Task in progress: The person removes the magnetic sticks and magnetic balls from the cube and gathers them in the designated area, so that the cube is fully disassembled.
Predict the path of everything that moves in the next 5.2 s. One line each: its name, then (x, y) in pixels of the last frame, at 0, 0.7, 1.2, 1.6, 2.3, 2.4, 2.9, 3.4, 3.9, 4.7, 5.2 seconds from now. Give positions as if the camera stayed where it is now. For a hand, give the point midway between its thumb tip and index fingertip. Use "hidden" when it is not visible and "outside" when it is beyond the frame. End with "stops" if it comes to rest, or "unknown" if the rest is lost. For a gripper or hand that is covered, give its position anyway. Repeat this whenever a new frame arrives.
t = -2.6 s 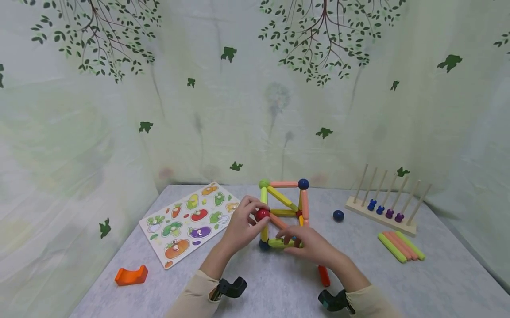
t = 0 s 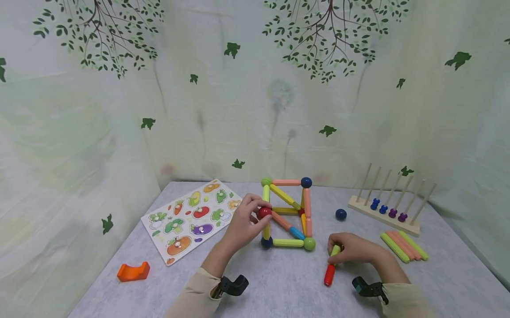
short lime green magnetic stick: (335, 254) (346, 263) (341, 273) (335, 273) (329, 274) stops
right hand: (322, 257) (340, 270) (330, 264) (319, 274) (309, 280) (307, 278) (304, 220) (276, 201) (272, 196) (267, 191) (283, 200)

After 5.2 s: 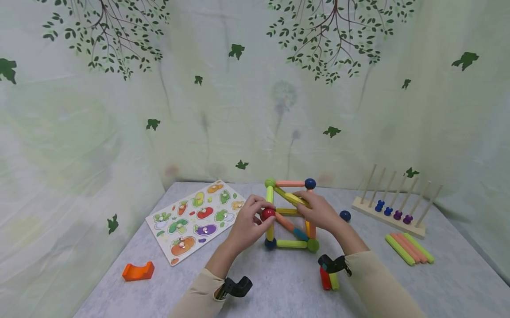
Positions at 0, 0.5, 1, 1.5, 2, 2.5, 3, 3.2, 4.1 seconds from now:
long yellow magnetic stick: (296, 200) (329, 209) (360, 226) (384, 248) (395, 254) (396, 253) (403, 255) (402, 254) (405, 256)
bunch of long green and pink sticks: (410, 248) (410, 248) (410, 248) (410, 248) (410, 248) (412, 261) (417, 262) (418, 260) (422, 251)
right hand: (287, 201) (316, 207) (346, 218) (369, 238) (379, 239) (378, 238) (385, 241) (385, 235) (313, 200)

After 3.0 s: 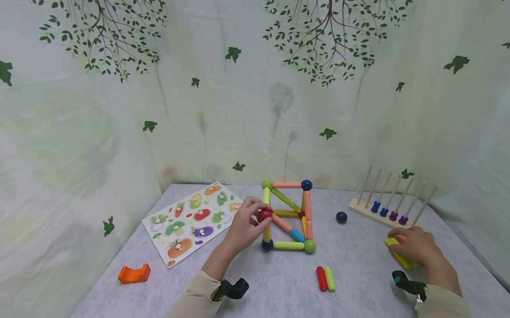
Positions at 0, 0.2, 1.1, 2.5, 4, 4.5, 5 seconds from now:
long pink magnetic stick: (308, 206) (308, 206) (308, 206) (314, 206) (325, 209) (347, 220) (374, 248)
bunch of long green and pink sticks: (411, 261) (412, 260) (418, 252) stops
right hand: (381, 242) (381, 236) (310, 201) (305, 202) (315, 211) (339, 226) (363, 248)

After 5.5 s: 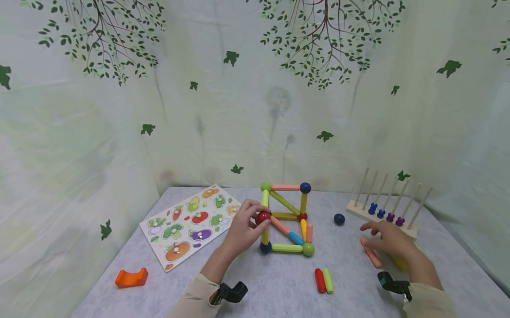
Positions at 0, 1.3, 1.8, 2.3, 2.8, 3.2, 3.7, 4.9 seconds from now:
long pink magnetic stick: (371, 253) (391, 254) stops
short pink magnetic stick: (309, 233) (309, 233) (309, 233) (309, 233) (315, 235) (318, 238) (321, 243) (331, 281)
right hand: (354, 238) (367, 230) (321, 225) (300, 231) (303, 235) (305, 237) (311, 239) (315, 274)

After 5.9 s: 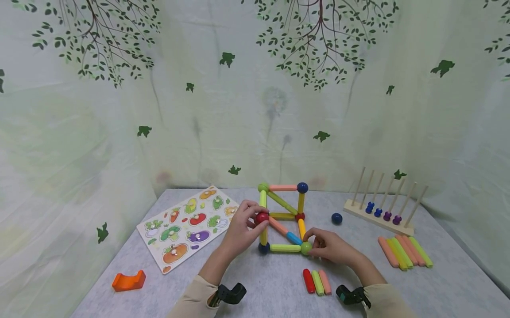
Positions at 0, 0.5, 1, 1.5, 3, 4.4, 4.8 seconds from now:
red magnetic ball: (261, 218) (280, 220) (285, 220) (285, 221) (309, 214) stops
short yellow magnetic stick: (263, 237) (278, 238) (284, 237) (284, 237) (305, 230) stops
left hand: (261, 217) (274, 221) (268, 216) (251, 202) (258, 213) (268, 215) (267, 214)
right hand: (297, 245) (304, 231) (301, 228) (276, 248) (295, 237) (294, 215) (294, 212)

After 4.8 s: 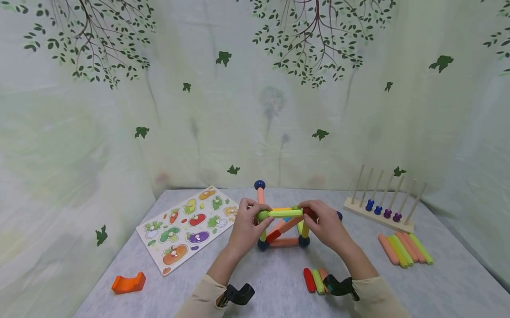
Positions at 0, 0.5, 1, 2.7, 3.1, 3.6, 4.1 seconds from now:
red magnetic ball: (308, 212) (309, 209) (314, 206) (344, 214) (343, 212) stops
right hand: (293, 211) (295, 206) (301, 203) (341, 215) (323, 213) (295, 234) (297, 232)

